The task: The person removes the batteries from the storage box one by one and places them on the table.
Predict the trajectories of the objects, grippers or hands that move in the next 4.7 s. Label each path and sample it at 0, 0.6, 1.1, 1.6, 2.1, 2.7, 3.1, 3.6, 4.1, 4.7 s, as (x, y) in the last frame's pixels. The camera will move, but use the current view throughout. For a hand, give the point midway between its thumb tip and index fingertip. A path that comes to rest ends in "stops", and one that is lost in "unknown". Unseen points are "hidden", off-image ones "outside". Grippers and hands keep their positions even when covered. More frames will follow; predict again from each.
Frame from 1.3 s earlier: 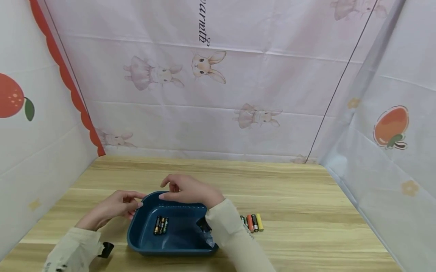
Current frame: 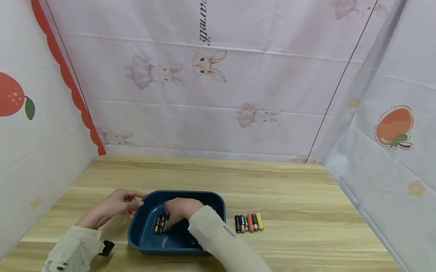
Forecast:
green battery: (166, 221) (165, 223) (165, 222) (167, 220) (173, 209) (193, 204) (209, 202) (236, 202) (257, 209) (264, 219)
right hand: (164, 222) (160, 221) (161, 223) (163, 218) (169, 210) (190, 204) (206, 202) (233, 204) (254, 210) (261, 221)

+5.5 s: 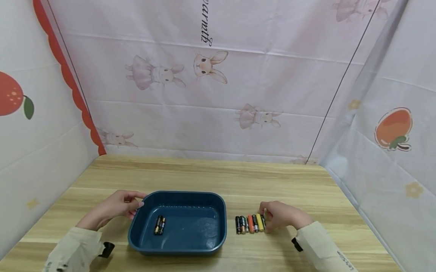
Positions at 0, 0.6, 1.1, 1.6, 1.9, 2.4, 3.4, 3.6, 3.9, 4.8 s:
right hand: (259, 223) (259, 223) (255, 212) (231, 196) (211, 188) (173, 188) (162, 215) (162, 219) (161, 226) (162, 228)

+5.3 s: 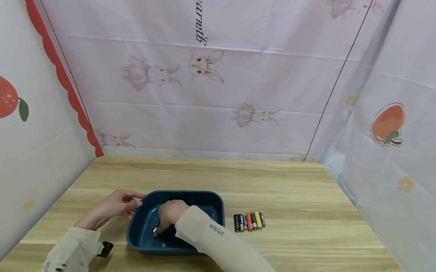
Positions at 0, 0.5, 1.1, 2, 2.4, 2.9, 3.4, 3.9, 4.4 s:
slim black and silver battery: hidden hidden hidden (188, 205) (211, 195) (236, 193) (256, 201) (266, 214) (264, 219)
right hand: (158, 229) (163, 227) (172, 225) (184, 206) (207, 197) (232, 195) (253, 202) (261, 214) (260, 219)

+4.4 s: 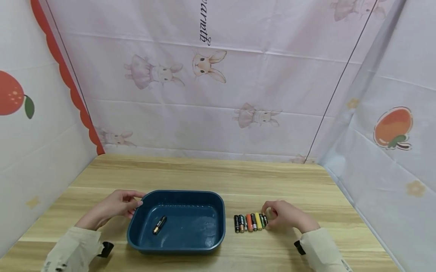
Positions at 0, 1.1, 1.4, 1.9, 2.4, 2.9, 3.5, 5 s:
right hand: (260, 220) (258, 213) (248, 204) (218, 192) (184, 189) (155, 199) (155, 219) (154, 224)

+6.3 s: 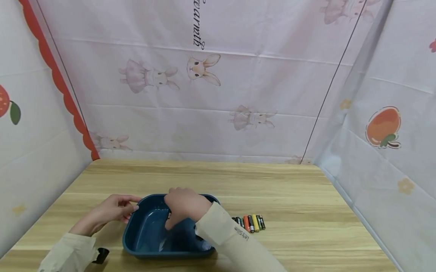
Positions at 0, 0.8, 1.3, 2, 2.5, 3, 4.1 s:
black and copper battery: (169, 217) (192, 201) (215, 194) (245, 194) (263, 205) (265, 217) hidden
right hand: (168, 220) (190, 205) (211, 197) (242, 196) (259, 208) (262, 220) unknown

